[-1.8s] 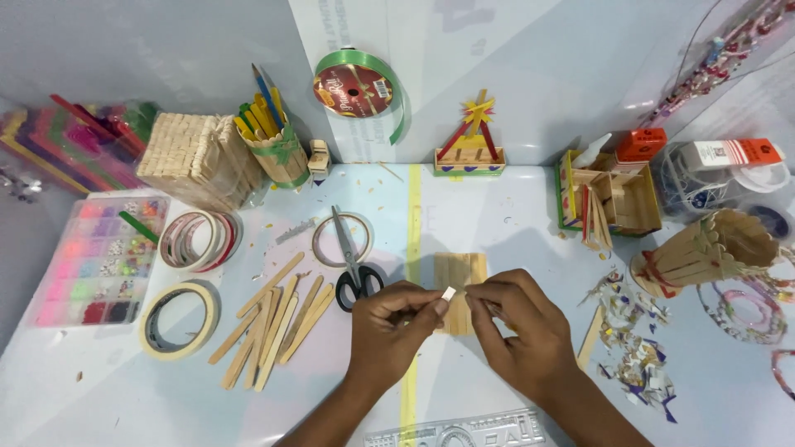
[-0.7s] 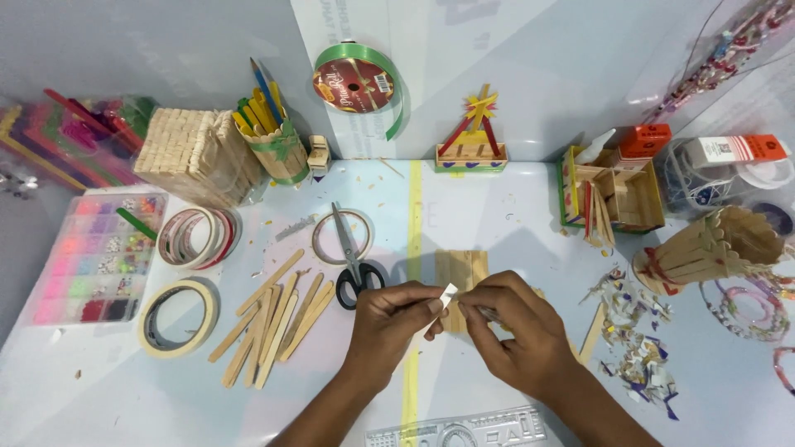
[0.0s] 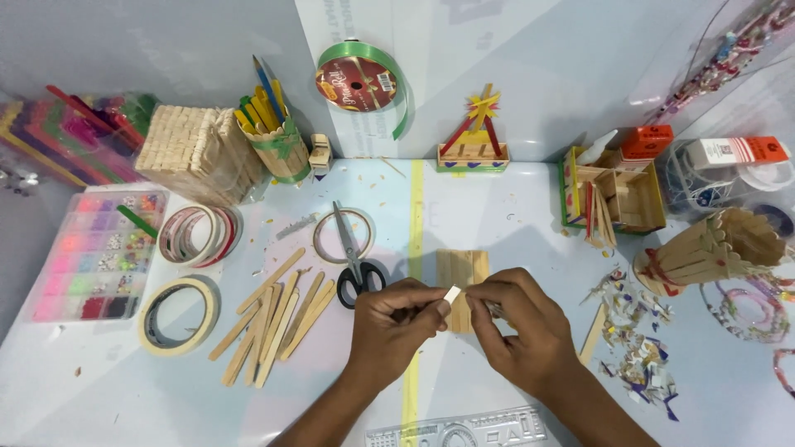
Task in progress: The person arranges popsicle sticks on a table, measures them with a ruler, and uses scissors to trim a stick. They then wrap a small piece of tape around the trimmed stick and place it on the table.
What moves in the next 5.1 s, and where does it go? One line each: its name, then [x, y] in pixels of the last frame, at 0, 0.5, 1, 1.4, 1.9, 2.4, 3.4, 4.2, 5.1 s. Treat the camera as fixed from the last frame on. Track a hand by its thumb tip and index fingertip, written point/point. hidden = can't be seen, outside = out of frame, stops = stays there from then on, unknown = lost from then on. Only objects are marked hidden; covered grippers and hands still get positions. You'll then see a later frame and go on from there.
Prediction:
yellow craft knife: [499, 314] [495, 317] [498, 318] [511, 318] [505, 323] [503, 324] [515, 324] hidden hidden

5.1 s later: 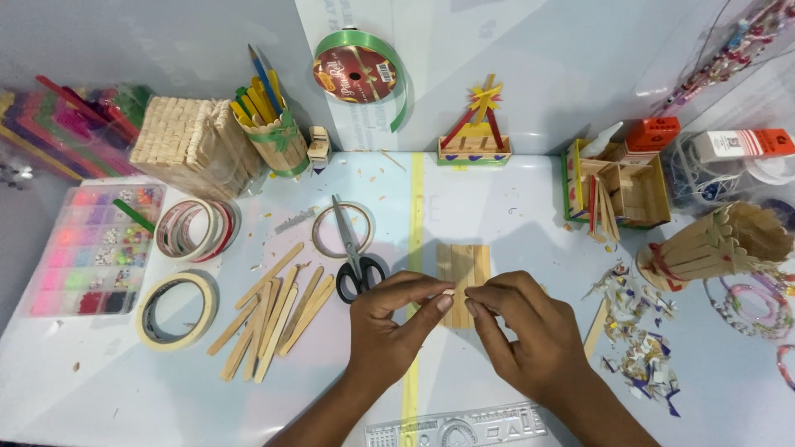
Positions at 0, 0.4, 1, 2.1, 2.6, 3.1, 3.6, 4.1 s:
wooden popsicle stick: [440, 308] [440, 308] [440, 308] [434, 327] [433, 329] [433, 327] [431, 326] [426, 333]
yellow craft knife: hidden hidden hidden [517, 321] [515, 322] [513, 323] [511, 323] [501, 323]
left hand: [450, 300]/[454, 287] [449, 300]/[453, 285] [449, 300]/[453, 285] [450, 304]/[452, 299] [448, 303]/[451, 295] [449, 300]/[451, 299] [443, 301]/[445, 302] [442, 296]/[447, 290]
right hand: [476, 303]/[472, 292] [473, 303]/[470, 294] [471, 305]/[469, 296] [470, 299]/[466, 293] [471, 305]/[467, 296] [464, 304]/[463, 297] [458, 304]/[459, 297] [468, 299]/[467, 290]

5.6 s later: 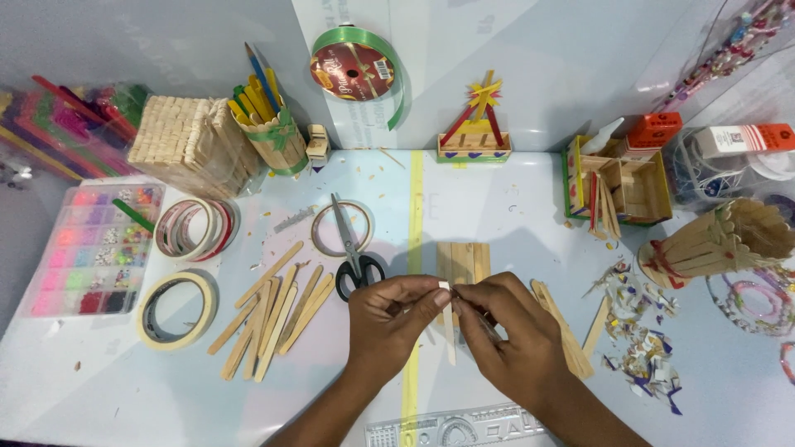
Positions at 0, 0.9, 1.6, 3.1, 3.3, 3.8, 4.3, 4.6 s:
wooden popsicle stick: [447, 324] [470, 331] [474, 326] [444, 327] [445, 328] [445, 332] [436, 328] [449, 316]
yellow craft knife: [494, 327] [513, 345] [516, 339] [518, 314] [513, 314] [513, 315] [517, 311] [515, 317]
left hand: [447, 297]/[444, 287] [448, 306]/[453, 301] [442, 299]/[441, 297] [443, 298]/[443, 289] [446, 299]/[447, 293] [451, 303]/[451, 300] [446, 301]/[444, 295] [455, 306]/[454, 302]
right hand: [460, 305]/[457, 289] [458, 319]/[460, 326] [463, 312]/[464, 318] [482, 298]/[465, 274] [476, 305]/[460, 280] [471, 303]/[456, 291] [479, 298]/[464, 284] [469, 305]/[461, 301]

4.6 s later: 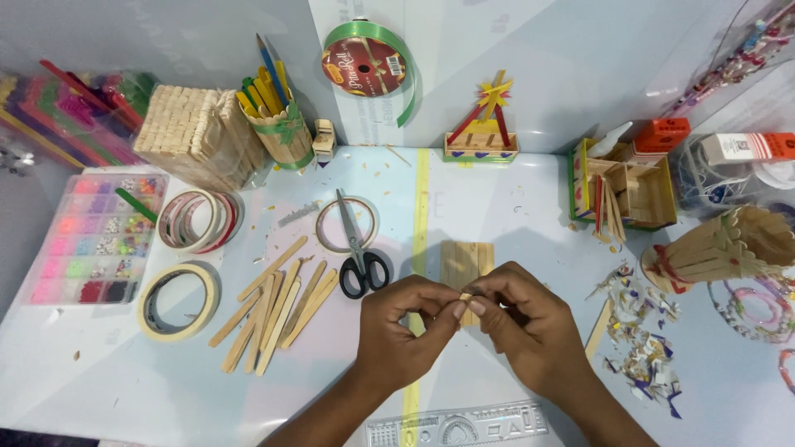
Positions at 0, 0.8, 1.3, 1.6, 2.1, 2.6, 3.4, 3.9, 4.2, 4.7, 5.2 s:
right hand: [476, 303]/[467, 300] [484, 302]/[470, 281] [470, 307]/[469, 294] [470, 307]/[470, 294] [469, 305]/[470, 287] stops

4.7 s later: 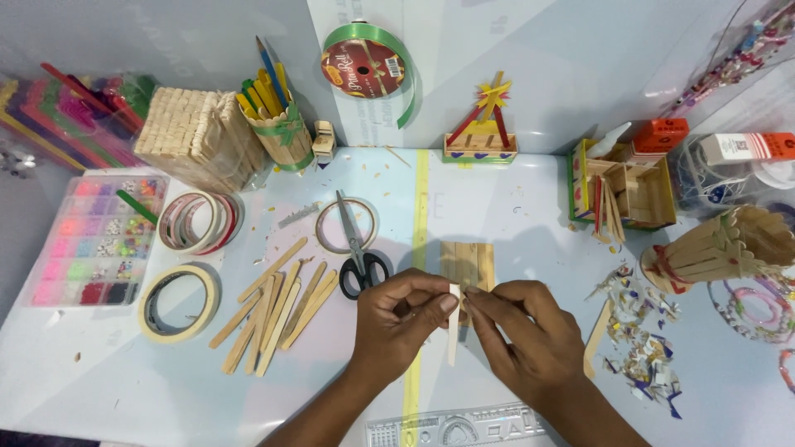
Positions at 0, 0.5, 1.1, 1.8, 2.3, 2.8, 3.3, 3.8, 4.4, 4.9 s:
yellow craft knife: [513, 320] [513, 321] [512, 325] [513, 319] [512, 320] [512, 320] [515, 319] [516, 319] [531, 318] [531, 328]
left hand: [453, 303]/[453, 295] [453, 302]/[452, 293] [455, 300]/[458, 290] [452, 298]/[454, 291] [453, 298]/[452, 290] [455, 299]/[453, 289] [456, 298]/[455, 289] [456, 299]/[458, 285] [465, 313]/[470, 290] [460, 320]/[465, 289]
right hand: [472, 304]/[472, 286] [473, 301]/[469, 286] [472, 305]/[469, 289] [471, 302]/[468, 287] [469, 302]/[471, 286] [468, 302]/[470, 288] [469, 302]/[469, 285] [470, 299]/[470, 286] [477, 295]/[483, 296] [474, 308]/[482, 305]

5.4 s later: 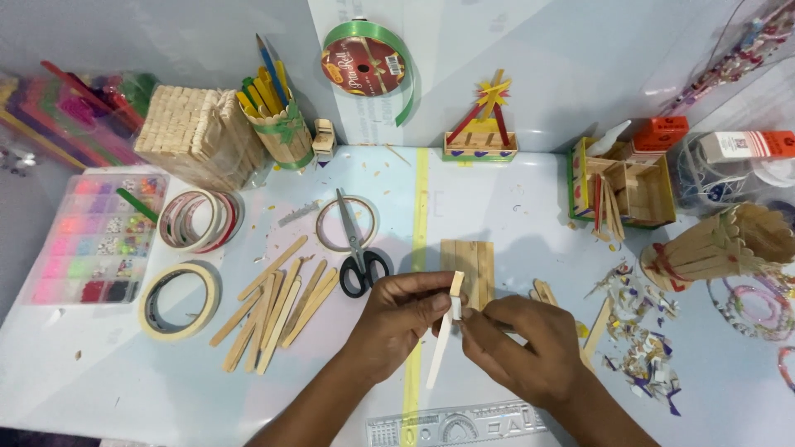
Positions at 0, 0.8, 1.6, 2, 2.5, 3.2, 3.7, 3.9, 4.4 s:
wooden popsicle stick: [445, 328] [428, 304] [351, 243] [296, 233] [302, 233] [310, 238] [349, 252] [360, 258] [406, 292]
yellow craft knife: [522, 327] [500, 341] [474, 365] [467, 378] [457, 371] [479, 337] [501, 200] [499, 197] [485, 197]
white tape backing strip: [445, 333] [434, 321] [388, 337] [415, 356] [398, 370] [400, 390] stops
left hand: [446, 302]/[455, 277] [421, 276]/[429, 251] [335, 226]/[335, 209] [269, 210]/[273, 196] [274, 210]/[277, 197] [283, 213]/[287, 196] [328, 233]/[331, 200] [341, 238]/[344, 210] [393, 275]/[394, 239]
right hand: [468, 313]/[469, 311] [454, 338]/[455, 338] [414, 388]/[418, 383] [404, 406]/[413, 407] [405, 395]/[395, 389] [444, 329]/[426, 325] [468, 190]/[444, 189] [462, 180]/[446, 165] [433, 270]/[422, 285]

